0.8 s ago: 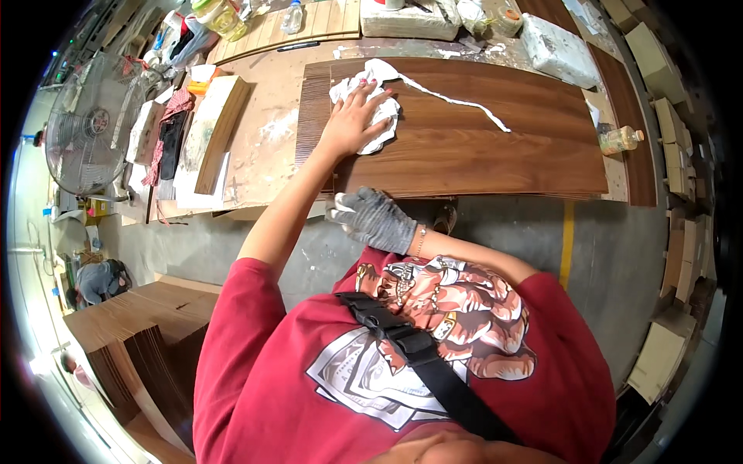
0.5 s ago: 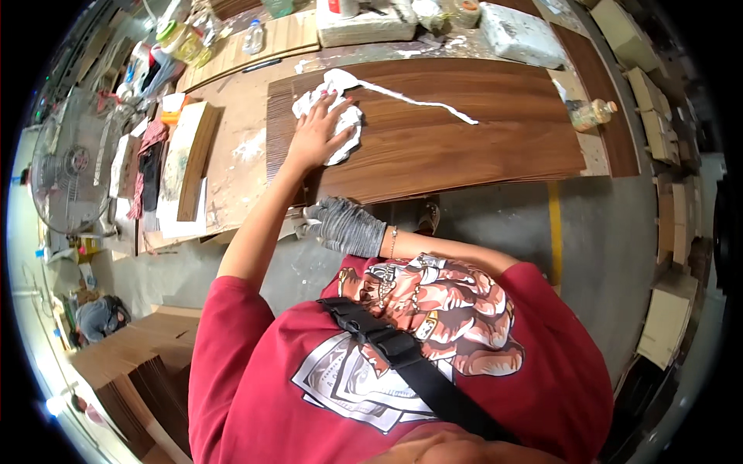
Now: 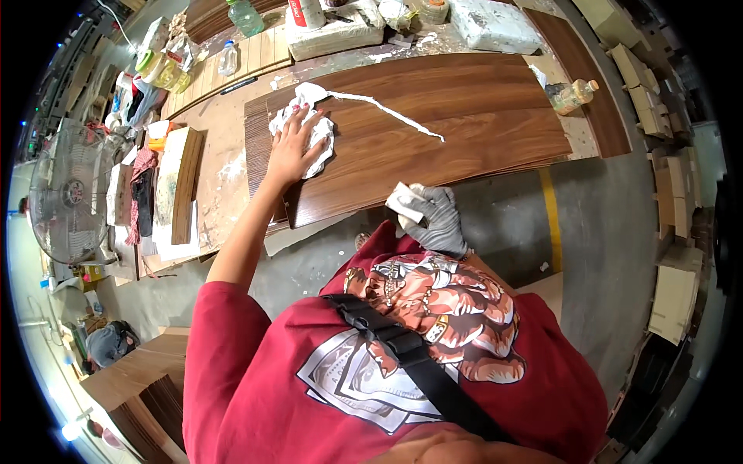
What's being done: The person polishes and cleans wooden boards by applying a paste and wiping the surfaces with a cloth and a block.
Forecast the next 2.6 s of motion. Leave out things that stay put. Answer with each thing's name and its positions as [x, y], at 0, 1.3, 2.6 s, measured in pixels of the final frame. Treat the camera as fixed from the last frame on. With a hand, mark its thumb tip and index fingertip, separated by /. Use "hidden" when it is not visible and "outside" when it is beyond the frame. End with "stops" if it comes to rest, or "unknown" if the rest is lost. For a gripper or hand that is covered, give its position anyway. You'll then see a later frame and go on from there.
white cloth with trailing strip: [303, 131] [319, 157] [452, 200]
small white block: [405, 203] [480, 160] [471, 100]
left hand: [326, 142]/[321, 112] [345, 166]/[335, 137] [429, 227]/[448, 198]
right hand: [399, 225]/[398, 204] [472, 174]/[478, 159] [477, 108]/[478, 93]

